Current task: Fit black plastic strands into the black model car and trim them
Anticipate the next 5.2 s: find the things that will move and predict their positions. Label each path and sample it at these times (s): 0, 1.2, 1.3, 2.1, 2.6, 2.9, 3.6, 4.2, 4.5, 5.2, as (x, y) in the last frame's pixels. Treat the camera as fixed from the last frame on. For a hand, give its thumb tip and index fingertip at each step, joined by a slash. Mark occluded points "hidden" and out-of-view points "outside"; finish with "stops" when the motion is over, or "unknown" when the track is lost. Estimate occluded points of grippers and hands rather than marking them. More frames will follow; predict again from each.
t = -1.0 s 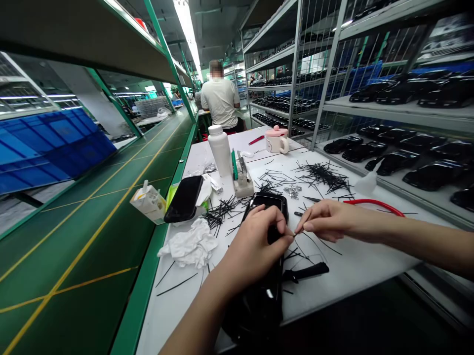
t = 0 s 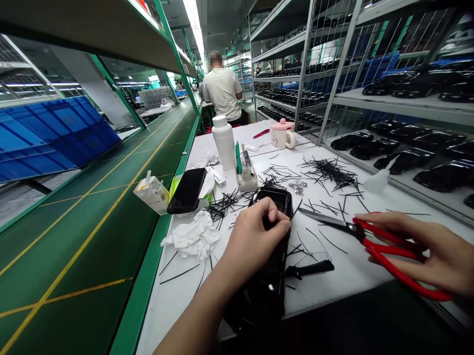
small translucent glue bottle: (377, 181) (377, 181) (377, 181) (310, 205) (308, 214) (309, 213) (309, 215) (367, 167) (378, 174) hidden
black tweezers: (330, 224) (330, 224) (330, 224) (330, 224) (330, 224) (330, 224) (330, 224) (330, 224) (330, 224) (363, 184)
left hand: (286, 223)/(269, 223) (288, 221)/(268, 221) (287, 220)/(267, 221) (282, 219)/(260, 220) stops

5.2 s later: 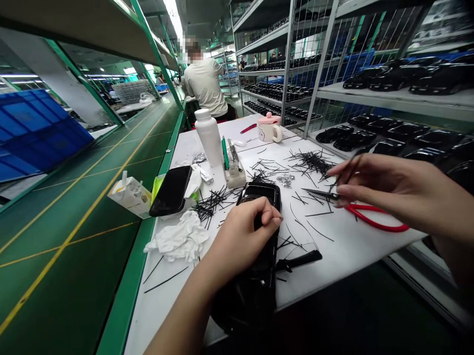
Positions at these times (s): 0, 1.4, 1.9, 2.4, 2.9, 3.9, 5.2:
black tweezers: (347, 174) (318, 217) (306, 215) (305, 214) (304, 211) (295, 212) (295, 208)
left hand: (278, 220)/(261, 226) (259, 205)/(246, 210) (259, 210)/(252, 214) stops
right hand: (335, 197)/(328, 177) (291, 241)/(296, 242) (284, 239)/(288, 237) (281, 236)/(286, 237) (282, 237)/(282, 233) (277, 237)/(281, 237) (276, 235)/(281, 235)

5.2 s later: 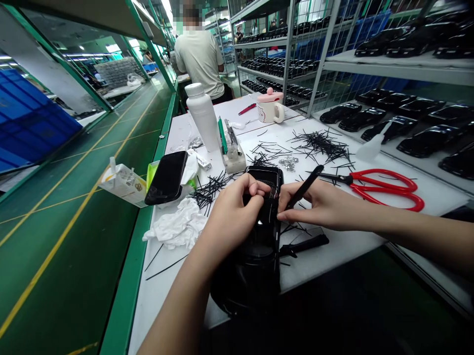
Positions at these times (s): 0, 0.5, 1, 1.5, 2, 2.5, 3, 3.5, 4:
black tweezers: (301, 191) (305, 184) (315, 192) (320, 204) stops
thin metal pick: hidden hidden hidden (221, 134) (300, 117) (295, 198) (286, 201) (274, 122) (224, 132)
left hand: (261, 197)/(252, 199) (261, 196)/(252, 197) (258, 201)/(251, 202) (263, 204)/(262, 202) (276, 208)/(277, 202) (266, 199)/(273, 194) (267, 199)/(274, 194) (307, 252)/(290, 197) (301, 251)/(287, 195)
right hand: (279, 220)/(284, 220) (280, 216)/(285, 213) (321, 198)/(332, 195) (214, 144)/(224, 146) (301, 94)/(318, 108) (294, 190)/(304, 192) (286, 193)/(297, 194) (280, 96)/(297, 108) (220, 128)/(230, 132)

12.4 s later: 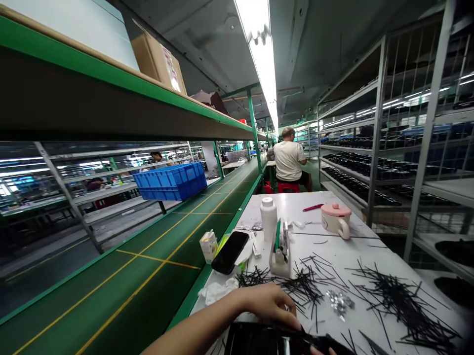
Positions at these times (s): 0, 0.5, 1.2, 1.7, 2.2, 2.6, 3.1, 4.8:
black model car: (285, 345) outside outside outside outside outside outside outside
left hand: (304, 339)/(292, 329) (301, 313)/(298, 306) outside/(245, 319) outside/(247, 313) outside/(248, 315) outside/(250, 317) outside/(250, 319) outside

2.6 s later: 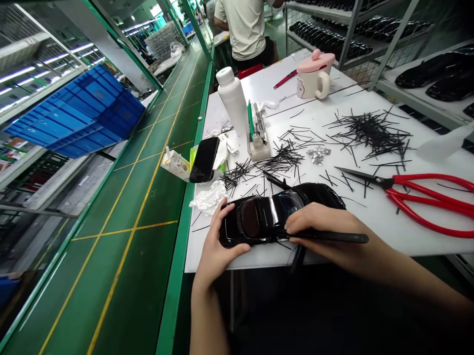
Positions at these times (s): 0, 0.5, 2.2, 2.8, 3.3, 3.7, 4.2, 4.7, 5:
black model car: (281, 216) (282, 215) (272, 216) stops
black tweezers: (328, 236) (320, 241) (352, 184) (344, 196) stops
tiny silver part: hidden hidden hidden hidden hidden hidden (300, 161) (290, 226) (290, 226)
left hand: (252, 245)/(234, 206) (252, 246)/(235, 206) (256, 238)/(263, 246) (254, 235)/(260, 242) (250, 236)/(259, 243) (251, 238)/(261, 245) (257, 236)/(253, 232) (280, 230)/(273, 231) (280, 229)/(271, 232)
right hand: (298, 238)/(293, 240) (290, 238)/(285, 248) (351, 196)/(362, 200) (316, 158)/(313, 162) (313, 158)/(311, 166) (315, 159)/(310, 166) (301, 164)/(304, 170) (293, 223)/(297, 231) (295, 221)/(299, 230)

